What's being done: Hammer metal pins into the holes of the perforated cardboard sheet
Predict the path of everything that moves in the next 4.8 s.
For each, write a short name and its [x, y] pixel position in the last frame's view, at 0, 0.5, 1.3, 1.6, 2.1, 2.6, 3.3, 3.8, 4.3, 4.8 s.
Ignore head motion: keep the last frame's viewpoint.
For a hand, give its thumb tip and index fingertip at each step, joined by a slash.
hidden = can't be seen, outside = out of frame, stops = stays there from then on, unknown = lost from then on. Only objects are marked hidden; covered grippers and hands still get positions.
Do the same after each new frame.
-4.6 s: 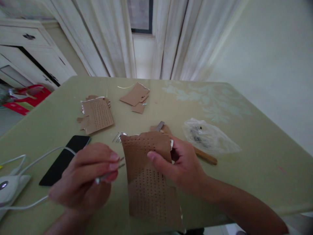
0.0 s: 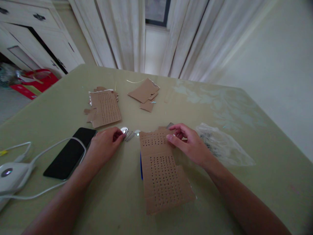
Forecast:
metal pin: hidden hidden hidden hidden hidden hidden hidden [130, 134] [139, 146] [140, 145]
left hand: [124, 134]/[122, 138] [123, 135]/[121, 138] [123, 134]/[121, 136] [123, 134]/[121, 136] [123, 134]/[121, 136] [122, 134]/[121, 137] [122, 134]/[120, 137] [128, 133]/[129, 128] [140, 143]/[141, 147] [139, 143]/[140, 145]
right hand: [167, 135]/[169, 131] [175, 140]/[178, 138] [166, 134]/[170, 140] [166, 134]/[170, 139] [166, 134]/[172, 141] [166, 134]/[169, 141] [165, 134]/[170, 142] [174, 124]/[171, 134] [172, 133]/[174, 132] [173, 138]/[173, 135]

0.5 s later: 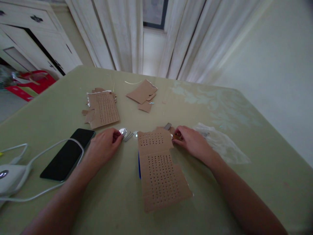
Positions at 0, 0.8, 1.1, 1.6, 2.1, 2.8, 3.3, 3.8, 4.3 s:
metal pin: hidden hidden hidden hidden hidden hidden [128, 135] [137, 146] [138, 145]
left hand: [121, 136]/[119, 138] [121, 135]/[120, 137] [121, 135]/[120, 137] [121, 135]/[119, 137] [120, 135]/[119, 137] [120, 135]/[118, 137] [126, 133]/[127, 128] [138, 143]/[139, 147] [137, 143]/[138, 146]
right hand: [173, 140]/[176, 138] [163, 134]/[168, 140] [163, 134]/[168, 139] [164, 134]/[170, 141] [163, 134]/[167, 141] [163, 134]/[168, 142] [171, 124]/[169, 134] [170, 133]/[172, 133] [171, 138]/[171, 136]

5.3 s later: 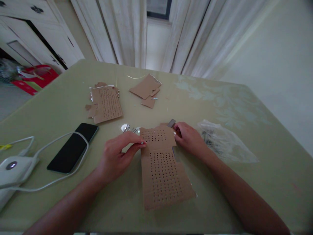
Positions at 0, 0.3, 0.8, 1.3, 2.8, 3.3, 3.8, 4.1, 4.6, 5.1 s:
large perforated cardboard sheet: [163, 168] [163, 168] [163, 168] [163, 168] [162, 172] [166, 174] stops
hammer with wooden handle: [173, 125] [178, 121] [167, 130] [157, 135] [162, 131] [177, 124] [180, 127] [179, 128] [177, 129] [170, 133]
metal pin: [143, 143] [145, 140] [148, 141] [149, 141] hidden hidden hidden hidden hidden hidden
metal pin: hidden hidden hidden hidden hidden hidden hidden [122, 125] [143, 142] [146, 144]
left hand: [142, 142]/[144, 145] [145, 141]/[146, 144] [146, 141]/[147, 144] [147, 141]/[148, 143] [151, 155]/[153, 137] [124, 126]/[124, 126] [121, 132]/[120, 133] [122, 127]/[122, 128] [144, 143]/[145, 145] [146, 144]/[147, 146]
right hand: [175, 133]/[175, 133] [179, 125]/[179, 128] [169, 133]/[166, 133] [165, 137]/[162, 137] [161, 140]/[158, 140] [174, 129]/[169, 132] [175, 130]/[171, 132] [174, 131]/[172, 134] [172, 132]/[170, 135] [167, 135]/[166, 137]

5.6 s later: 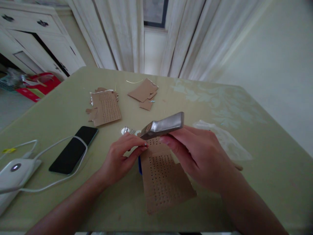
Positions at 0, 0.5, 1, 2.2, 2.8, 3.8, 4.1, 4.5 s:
large perforated cardboard sheet: [164, 172] [166, 175] [166, 170] [162, 169] [161, 168] [158, 166] stops
hammer with wooden handle: [169, 129] [158, 140] [177, 121] [179, 130] [179, 131] [178, 122] [170, 125] [172, 126]
right hand: [161, 139]/[158, 139] [157, 146]/[157, 149] [163, 129]/[172, 129] [160, 132]/[169, 127] [160, 130]/[171, 126] [168, 126]/[168, 133] [158, 134]/[153, 137] [159, 135]/[156, 137]

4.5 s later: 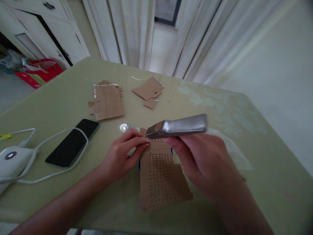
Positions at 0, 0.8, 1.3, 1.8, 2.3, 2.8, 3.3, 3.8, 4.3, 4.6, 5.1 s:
large perforated cardboard sheet: [161, 169] [162, 172] [163, 171] [163, 167] [164, 172] [166, 179] [167, 181] stops
hammer with wooden handle: [180, 130] [160, 138] [160, 137] [183, 123] [174, 127] [174, 129] [174, 130] [177, 128] stops
metal pin: [148, 142] hidden hidden [148, 154] stops
metal pin: hidden hidden hidden hidden hidden hidden hidden hidden hidden [124, 130] [142, 146]
left hand: [146, 144]/[149, 144] [147, 146]/[149, 142] [147, 150]/[152, 137] [148, 155]/[138, 116] [148, 179]/[158, 137] [134, 135]/[134, 132] [132, 132]/[131, 133] [125, 129]/[122, 131] [125, 132]/[124, 134] [126, 129]/[123, 132] [142, 144]/[143, 145]
right hand: [167, 138]/[162, 139] [157, 143]/[158, 145] [153, 143]/[154, 144] [170, 124]/[170, 127] [160, 136]/[168, 129] [160, 138]/[168, 134] [160, 137]/[160, 132] [163, 131]/[162, 129] stops

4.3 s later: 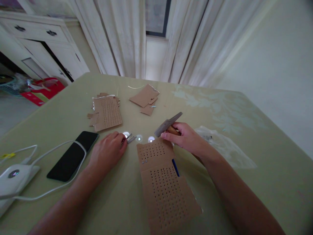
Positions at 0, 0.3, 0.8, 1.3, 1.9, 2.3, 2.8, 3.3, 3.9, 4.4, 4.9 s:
large perforated cardboard sheet: [166, 185] [165, 186] [165, 185] [167, 186] [168, 187] [167, 189] [167, 189] [167, 189] [166, 193] [166, 191] [164, 188]
hammer with wooden handle: [173, 131] [173, 132] [173, 130] [172, 131] [172, 131] [172, 130] [168, 143] [166, 146] [162, 149] [162, 149] [180, 134]
metal pin: hidden [123, 138] [139, 153] [145, 155] [145, 154] [146, 154] hidden hidden hidden hidden [149, 160]
left hand: [124, 140]/[123, 142] [125, 137]/[123, 140] [139, 150]/[140, 152] [145, 156]/[147, 157] [145, 155]/[147, 156] [145, 155]/[148, 156] [146, 157]/[149, 159] [147, 158]/[150, 161] [149, 164]/[152, 159] [151, 167]/[153, 150] [126, 134]/[127, 130]
right hand: [160, 135]/[159, 133] [160, 135]/[159, 133] [160, 134]/[159, 132] [160, 135]/[158, 133] [159, 135]/[158, 134] [161, 130]/[157, 133] [152, 150]/[155, 153] [153, 153]/[158, 154] [153, 158]/[156, 157] [152, 159]/[153, 155] [166, 140]/[163, 142]

